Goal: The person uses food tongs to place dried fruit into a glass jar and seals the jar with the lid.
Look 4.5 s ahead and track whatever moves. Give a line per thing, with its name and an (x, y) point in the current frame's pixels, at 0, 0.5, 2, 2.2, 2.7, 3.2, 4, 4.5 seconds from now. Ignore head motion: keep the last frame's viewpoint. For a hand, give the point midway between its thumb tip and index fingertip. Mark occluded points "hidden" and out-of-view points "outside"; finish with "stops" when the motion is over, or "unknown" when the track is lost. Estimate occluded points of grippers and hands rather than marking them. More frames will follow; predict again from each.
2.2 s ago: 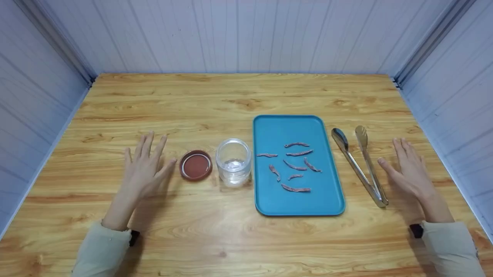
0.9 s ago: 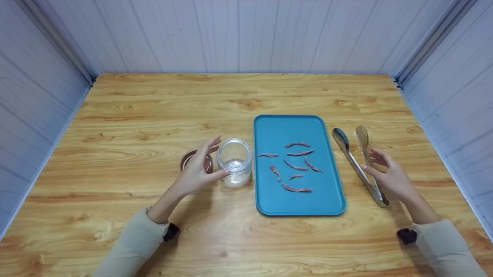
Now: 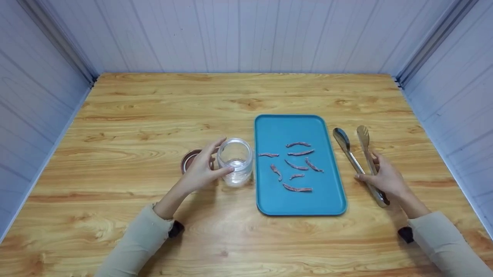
metal food tongs: (364, 165) (366, 161) (368, 151) (364, 155) (356, 171) (351, 174) (351, 173) (354, 166)
crooked dried fruit strip: (313, 165) (313, 165) (313, 165) (313, 165) (313, 165) (313, 165) (310, 164) (310, 155)
right hand: (361, 161) (369, 161) (378, 159) (374, 164) (365, 177) (362, 180) (363, 179) (366, 172)

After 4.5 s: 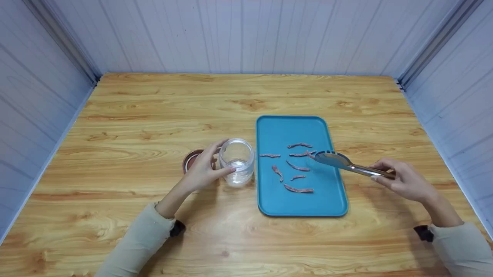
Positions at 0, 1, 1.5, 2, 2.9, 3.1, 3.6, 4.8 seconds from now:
metal food tongs: (356, 167) (337, 151) (315, 146) (294, 147) (287, 144) (296, 141) (326, 142) (345, 171)
crooked dried fruit strip: (311, 156) (289, 143) (265, 142) (244, 145) hidden hidden hidden hidden
right hand: (368, 174) (351, 157) (329, 150) (308, 150) (301, 148) (310, 145) (339, 148) (357, 175)

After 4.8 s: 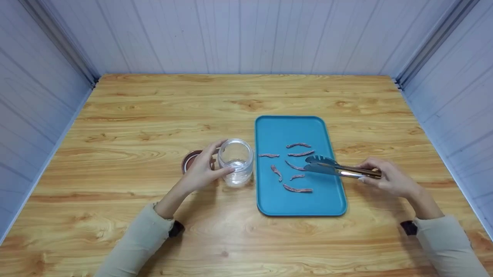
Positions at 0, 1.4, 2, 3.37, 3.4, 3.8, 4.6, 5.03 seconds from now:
metal food tongs: (344, 170) (341, 173) (342, 166) (315, 150) (314, 150) (297, 153) (304, 146) (327, 144)
thin curved dried fruit strip: (294, 167) (296, 165) (297, 158) (264, 147) (263, 147) (250, 153) hidden hidden
right hand: (355, 175) (351, 176) (354, 171) (328, 153) (326, 153) (312, 155) (317, 150) (340, 149)

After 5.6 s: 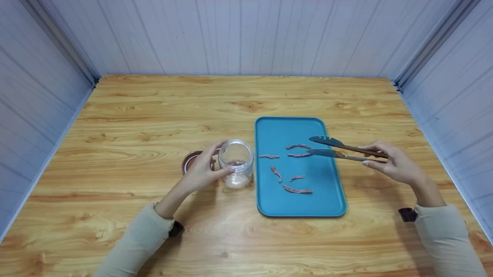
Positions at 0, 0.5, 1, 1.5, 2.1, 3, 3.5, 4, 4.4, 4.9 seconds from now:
metal food tongs: (349, 152) (350, 156) (348, 156) (346, 158) (348, 158) (341, 150) (321, 148) (298, 148) (300, 145) (323, 144)
long dried fruit strip: (300, 155) (300, 155) (300, 155) (299, 154) (301, 151) (287, 144) (266, 146) (242, 151) hidden hidden
right hand: (359, 156) (359, 159) (356, 159) (355, 161) (358, 161) (352, 154) (333, 151) (309, 149) (311, 147) (335, 148)

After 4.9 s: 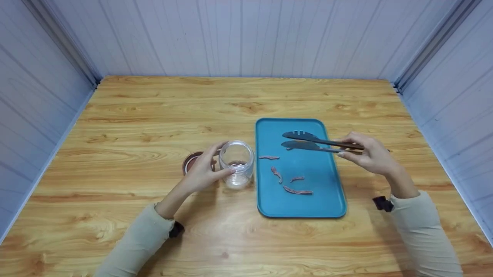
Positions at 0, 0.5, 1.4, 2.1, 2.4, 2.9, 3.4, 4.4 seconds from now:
metal food tongs: (324, 145) (339, 149) (340, 153) (338, 155) (338, 155) (338, 154) (337, 148) (308, 146)
arched dried fruit strip: (290, 148) (290, 148) (290, 148) (290, 148) (297, 147) (297, 146) (292, 139) (257, 143)
right hand: (335, 149) (350, 153) (349, 157) (347, 158) (347, 159) (348, 158) (348, 154) (320, 151)

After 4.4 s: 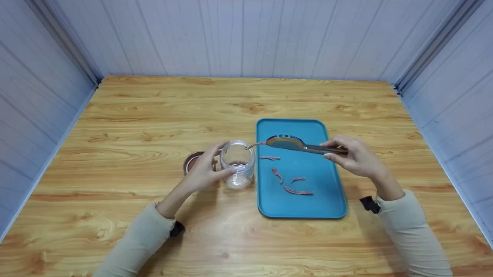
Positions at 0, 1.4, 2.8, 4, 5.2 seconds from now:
metal food tongs: (309, 147) (312, 149) (342, 176) (341, 180) (328, 155)
short dried fruit strip: (298, 178) (298, 178) (298, 178) (297, 176) (281, 152)
right hand: (321, 152) (325, 155) (352, 178) (350, 182) (341, 158)

